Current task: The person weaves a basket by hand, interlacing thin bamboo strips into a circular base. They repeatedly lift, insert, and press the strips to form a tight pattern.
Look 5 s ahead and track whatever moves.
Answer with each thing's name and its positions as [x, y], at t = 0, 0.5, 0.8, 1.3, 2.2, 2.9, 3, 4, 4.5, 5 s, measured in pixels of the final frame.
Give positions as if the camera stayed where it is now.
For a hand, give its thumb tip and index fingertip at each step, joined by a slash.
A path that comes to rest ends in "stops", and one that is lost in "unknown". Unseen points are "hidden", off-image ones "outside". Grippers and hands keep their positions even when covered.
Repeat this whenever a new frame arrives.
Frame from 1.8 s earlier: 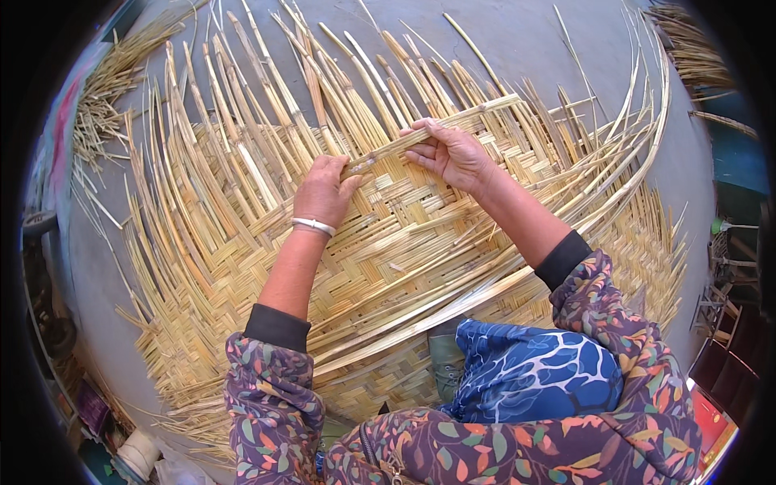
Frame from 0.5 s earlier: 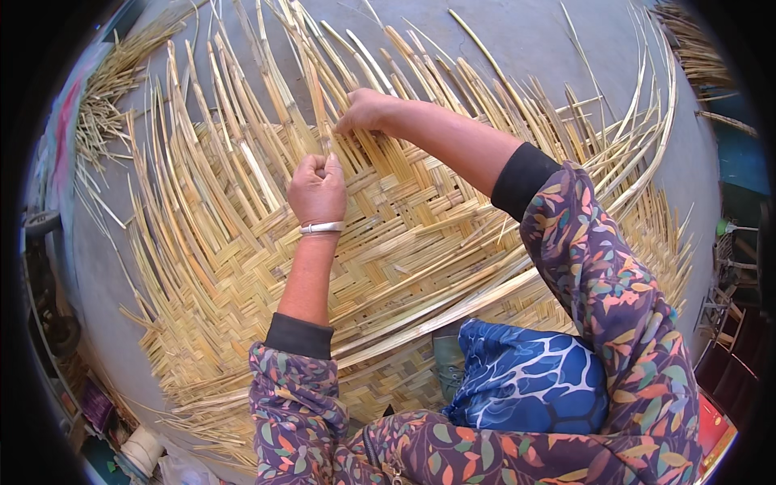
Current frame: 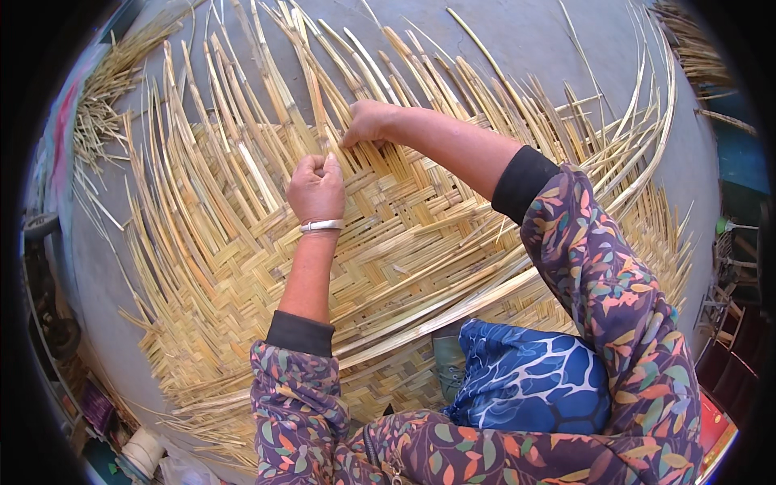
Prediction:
flat bamboo weaving strip: [315, 97] [314, 96] [314, 105] [403, 85] [447, 124] [460, 110] [450, 102] [380, 73] [396, 84] [391, 84]
bunch of long bamboo strip ends: [337, 97] [331, 91] [305, 75] [325, 79] [354, 104] hidden hidden hidden hidden hidden
bunch of short bamboo strip ends: hidden hidden hidden hidden hidden [421, 84] [421, 84] [404, 85] [410, 69] [411, 68]
left hand: [331, 157]/[328, 169] [331, 158]/[328, 170] [327, 154]/[325, 168] [345, 160]/[338, 165] [341, 201]/[335, 176] [411, 144]/[397, 149] [409, 141]/[395, 148] [392, 129]/[385, 141] [395, 131]/[385, 138] [387, 127]/[378, 136]
right hand: [339, 149]/[351, 137] [342, 148]/[343, 137] [328, 149]/[328, 137] [384, 94]/[380, 90] [423, 140]/[418, 134] [467, 98]/[461, 115] [456, 91]/[450, 108] [398, 106]/[411, 102] [400, 97]/[402, 102] [402, 86]/[397, 90]

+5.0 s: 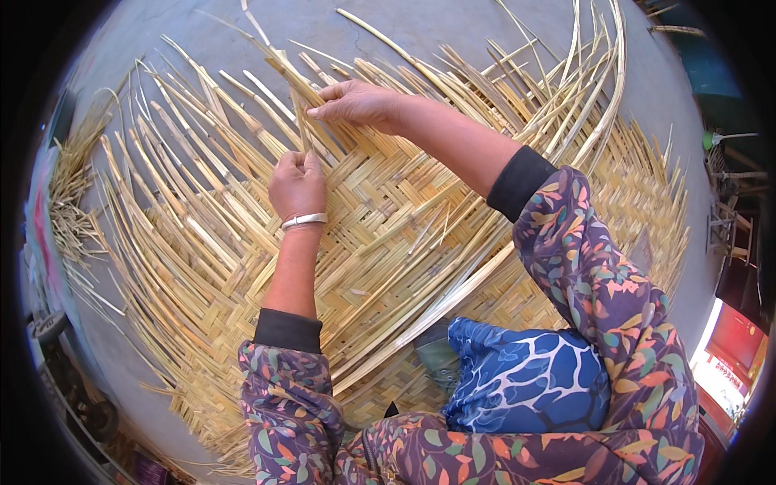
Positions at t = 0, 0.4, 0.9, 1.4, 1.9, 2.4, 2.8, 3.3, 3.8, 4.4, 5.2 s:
flat bamboo weaving strip: [299, 112] [311, 112] [362, 108] [380, 112] [389, 115] [392, 120] [379, 90] [347, 94] [343, 93] [342, 97] [346, 106]
bunch of short bamboo strip ends: [309, 91] [307, 92] [320, 102] [331, 104] [331, 104] hidden hidden hidden hidden hidden hidden
bunch of short bamboo strip ends: hidden hidden hidden hidden hidden [388, 84] [398, 89] [377, 74] [372, 77] [370, 81] [365, 89]
left hand: [312, 154]/[308, 165] [315, 155]/[313, 161] [321, 158]/[316, 163] [329, 165]/[322, 167] [336, 161]/[332, 154] [383, 130]/[374, 132] [375, 119]/[365, 129] [360, 118]/[353, 124] [358, 121]/[351, 124] [357, 123]/[349, 124] [360, 132]/[359, 125]
right hand: [307, 113]/[308, 115] [310, 105]/[308, 115] [354, 106]/[351, 97] [373, 119]/[373, 119] [382, 121]/[379, 119] [409, 116]/[398, 112] [384, 77]/[388, 63] [367, 97]/[370, 89] [368, 104]/[368, 97] [368, 107]/[366, 100] [366, 112]/[367, 106]

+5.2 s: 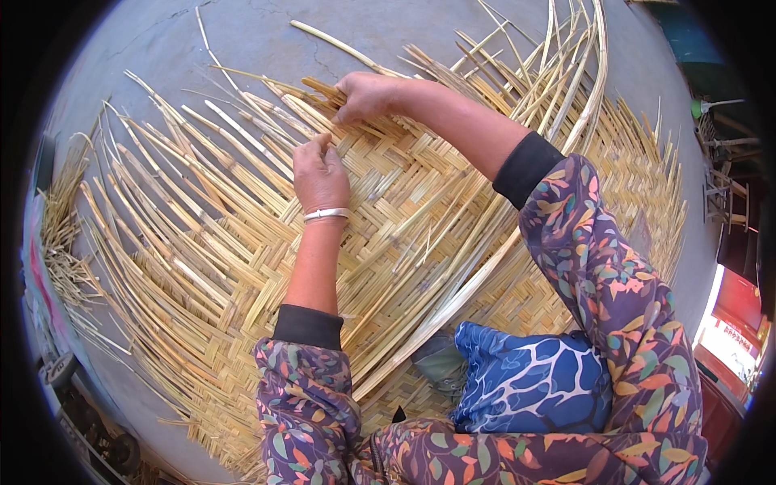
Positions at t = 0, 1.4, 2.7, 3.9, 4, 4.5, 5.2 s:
long bamboo strip: hidden [428, 226] [326, 191] [217, 291] [218, 283] [210, 287] [206, 289]
bunch of short bamboo strip ends: [333, 99] [356, 102] hidden hidden hidden hidden hidden
bunch of wide bamboo strip ends: hidden hidden [172, 322] [172, 322] [172, 322] [164, 317] [157, 338]
left hand: [333, 147]/[332, 139] [370, 247]/[362, 241] [178, 313]/[177, 307] [191, 336]/[184, 341] [191, 338]/[182, 341] [160, 333]/[178, 327] [162, 341]/[169, 332]
right hand: [338, 125]/[338, 117] [414, 199]/[415, 216] [292, 174]/[286, 171] [193, 290]/[199, 281] [194, 288]/[200, 279] [180, 288]/[187, 288] [176, 292]/[182, 293]

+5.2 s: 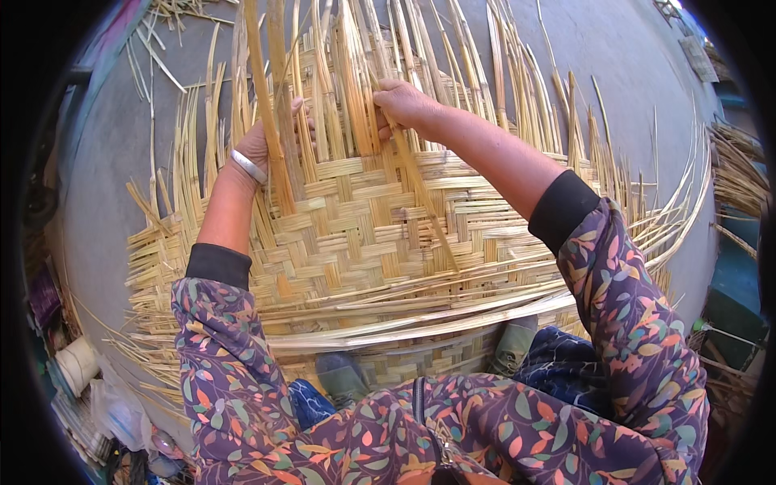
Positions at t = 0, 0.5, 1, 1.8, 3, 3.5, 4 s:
long bamboo strip: [395, 129] [393, 135] [393, 136] [394, 144] [400, 138] [386, 128] [358, 149]
bunch of wide bamboo strip ends: [272, 103] [291, 101] [277, 101] [293, 95] [287, 86] [297, 110] [297, 110]
bunch of orange-tinted bamboo strip ends: [360, 91] [360, 87] [358, 85] [359, 82] [358, 73] [357, 95] [357, 95]
left hand: [300, 101]/[305, 109] [310, 117]/[308, 111] [294, 93]/[309, 92] [316, 80]/[339, 101] [300, 75]/[311, 73] [239, 138]/[244, 128] [242, 164]/[239, 159]
right hand: [371, 97]/[363, 107] [360, 105]/[352, 114] [364, 103]/[352, 112] [369, 100]/[361, 106] [362, 116]/[354, 122] [439, 132]/[437, 139] [441, 144]/[448, 150]

